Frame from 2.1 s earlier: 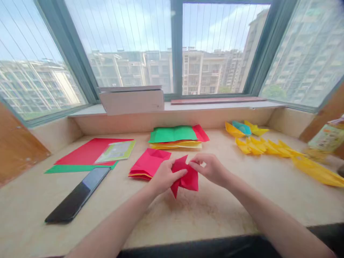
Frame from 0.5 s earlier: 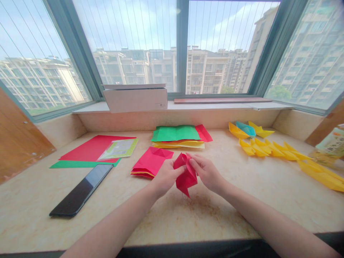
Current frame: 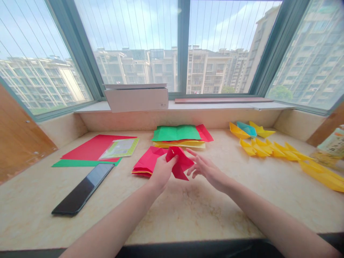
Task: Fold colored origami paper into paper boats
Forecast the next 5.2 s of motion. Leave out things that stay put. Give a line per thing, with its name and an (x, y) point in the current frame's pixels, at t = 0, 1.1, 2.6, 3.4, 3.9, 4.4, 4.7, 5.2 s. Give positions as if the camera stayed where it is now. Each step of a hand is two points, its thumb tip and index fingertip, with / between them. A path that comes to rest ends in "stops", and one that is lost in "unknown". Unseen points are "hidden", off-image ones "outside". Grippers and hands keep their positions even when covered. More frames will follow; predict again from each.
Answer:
folded red origami paper: (179, 163) (186, 159) (186, 160) (187, 160) (185, 162) (186, 162) stops
left hand: (180, 154)/(181, 154) (188, 161)/(188, 157) (187, 159)/(189, 162) (184, 158)/(182, 156) (185, 160)/(182, 161) (186, 158)/(184, 159) (184, 156)/(182, 155) (180, 156)/(180, 147)
right hand: (194, 157)/(185, 150) (191, 159)/(188, 152) (193, 163)/(190, 151) (196, 164)/(191, 152) (194, 166)/(187, 156) (194, 163)/(190, 154) (195, 159)/(190, 151) (201, 157)/(192, 154)

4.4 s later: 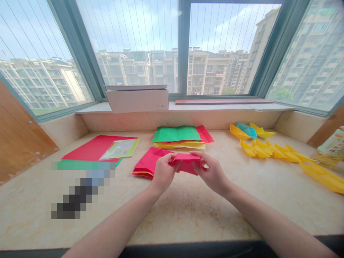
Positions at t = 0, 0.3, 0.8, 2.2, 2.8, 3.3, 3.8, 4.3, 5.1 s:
folded red origami paper: (187, 163) (188, 163) (189, 162) (186, 162) (184, 161) (188, 166) (191, 173) (191, 170) (191, 168)
left hand: (186, 159)/(184, 160) (184, 157)/(182, 156) (180, 157)/(181, 148) (187, 162)/(180, 146) (183, 158)/(183, 152) (187, 163)/(186, 165) (188, 163)/(192, 170) (183, 163)/(188, 167) (185, 159)/(186, 162)
right hand: (195, 163)/(190, 155) (195, 160)/(190, 151) (201, 158)/(192, 154) (194, 163)/(188, 156) (193, 163)/(187, 154) (195, 156)/(189, 159) (189, 166)/(185, 163) (192, 164)/(186, 160) (192, 163)/(186, 159)

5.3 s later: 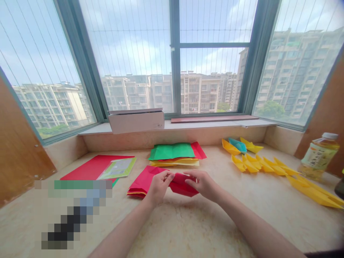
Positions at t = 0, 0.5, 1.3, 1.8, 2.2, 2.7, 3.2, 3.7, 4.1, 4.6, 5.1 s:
left hand: (176, 174)/(177, 179) (172, 177)/(174, 173) (173, 178)/(174, 182) (175, 181)/(178, 177) (175, 178)/(177, 177) (176, 177)/(177, 176) (174, 175)/(176, 177) (178, 180)/(180, 177) (180, 182)/(182, 184) (175, 176)/(176, 168) (183, 191)/(181, 175)
right hand: (187, 181)/(181, 175) (189, 175)/(183, 172) (188, 177)/(183, 176) (188, 179)/(182, 178) (187, 179)/(181, 178) (187, 178)/(182, 176) (187, 179)/(181, 177) (187, 181)/(182, 182) (187, 180)/(183, 176) (187, 179)/(183, 169) (189, 172)/(186, 171)

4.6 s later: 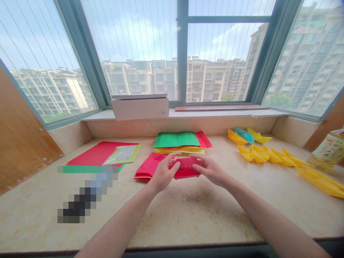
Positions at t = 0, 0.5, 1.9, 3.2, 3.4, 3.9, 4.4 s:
left hand: (181, 163)/(182, 155) (190, 177)/(187, 162) (187, 171)/(185, 168) (184, 167)/(184, 166) (184, 166)/(183, 161) (188, 170)/(190, 156) (190, 171)/(189, 165)
right hand: (193, 166)/(189, 156) (196, 159)/(191, 158) (192, 166)/(188, 159) (193, 168)/(188, 163) (194, 163)/(196, 146) (195, 161)/(198, 146) (190, 170)/(187, 161)

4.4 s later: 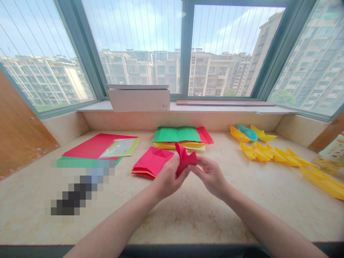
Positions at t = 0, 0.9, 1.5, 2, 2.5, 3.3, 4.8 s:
folded red origami paper: (185, 160) (189, 162) (190, 164) (191, 163) (189, 158) (189, 160) (190, 169)
left hand: (190, 168)/(189, 161) (192, 174)/(193, 181) (190, 168)/(192, 167) (190, 169)/(192, 163) (189, 167)/(188, 157) (189, 166)/(190, 161) (189, 173)/(192, 172)
right hand: (190, 167)/(187, 157) (192, 168)/(189, 164) (191, 164)/(192, 146) (192, 163)/(194, 146) (194, 162)/(192, 159) (194, 164)/(192, 163) (190, 165)/(192, 150)

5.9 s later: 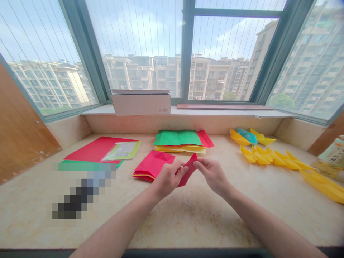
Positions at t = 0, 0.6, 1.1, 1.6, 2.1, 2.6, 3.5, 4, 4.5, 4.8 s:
folded red origami paper: (188, 170) (188, 170) (191, 174) (194, 169) (189, 161) (190, 163) (184, 163) (184, 162) (184, 160) (182, 158)
left hand: (188, 168)/(188, 171) (188, 168)/(189, 172) (189, 173)/(187, 178) (190, 177)/(191, 175) (178, 161)/(174, 171) (178, 164)/(179, 168) (174, 160)/(176, 161) (175, 156)/(173, 160) (173, 154)/(172, 159) (169, 152)/(169, 158)
right hand: (194, 162)/(188, 162) (196, 161)/(191, 161) (198, 162)/(195, 161) (202, 157)/(202, 155) (201, 154)/(201, 156) (196, 161)/(196, 165) (195, 166)/(192, 170) (197, 165)/(193, 170) (198, 163)/(193, 166) (198, 163)/(193, 166)

